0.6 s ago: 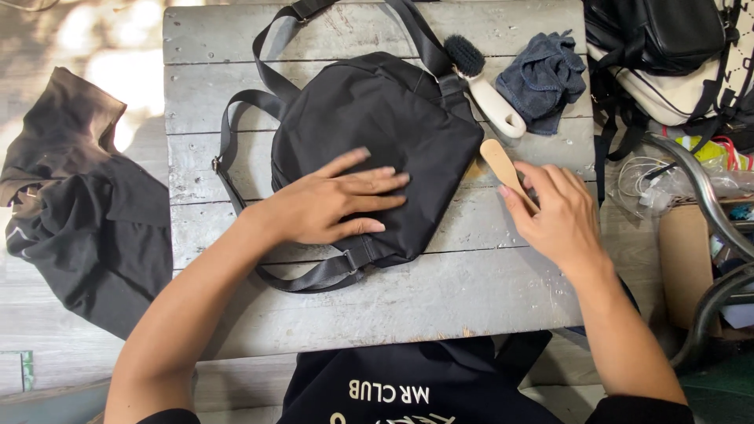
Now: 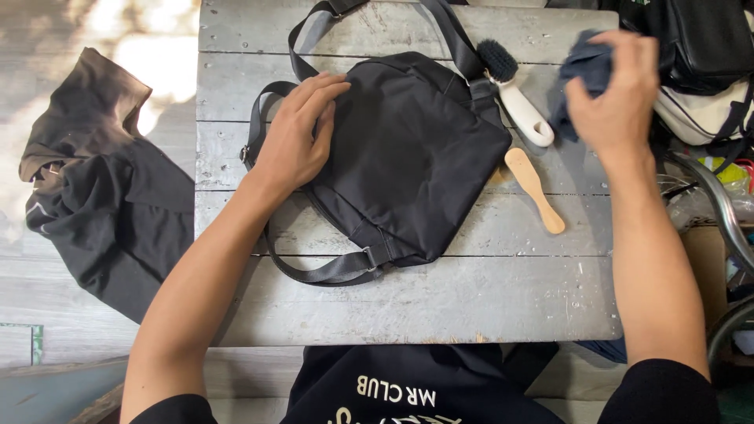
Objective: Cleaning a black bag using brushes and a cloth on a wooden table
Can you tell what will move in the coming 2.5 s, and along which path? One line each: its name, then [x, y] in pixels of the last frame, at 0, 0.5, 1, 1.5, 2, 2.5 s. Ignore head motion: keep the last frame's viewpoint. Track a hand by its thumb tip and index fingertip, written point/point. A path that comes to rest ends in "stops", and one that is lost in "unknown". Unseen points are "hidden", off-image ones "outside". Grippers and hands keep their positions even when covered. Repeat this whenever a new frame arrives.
dark blue-grey cloth: [586, 78] [366, 154] [385, 197] [403, 222] [393, 154] [393, 93]
black fabric bag with straps: [406, 155] [407, 157] [408, 152] [405, 151] [407, 156] [409, 172]
left hand: [328, 105]/[348, 87] [328, 108]/[346, 78] [329, 111]/[344, 78] [320, 102]/[342, 80] [287, 78]/[325, 68] [321, 94]/[341, 81]
right hand: [586, 78]/[596, 40] [370, 167]/[356, 137] [384, 208]/[373, 189] [403, 247]/[392, 239] [333, 176]/[315, 171] [379, 115]/[358, 103]

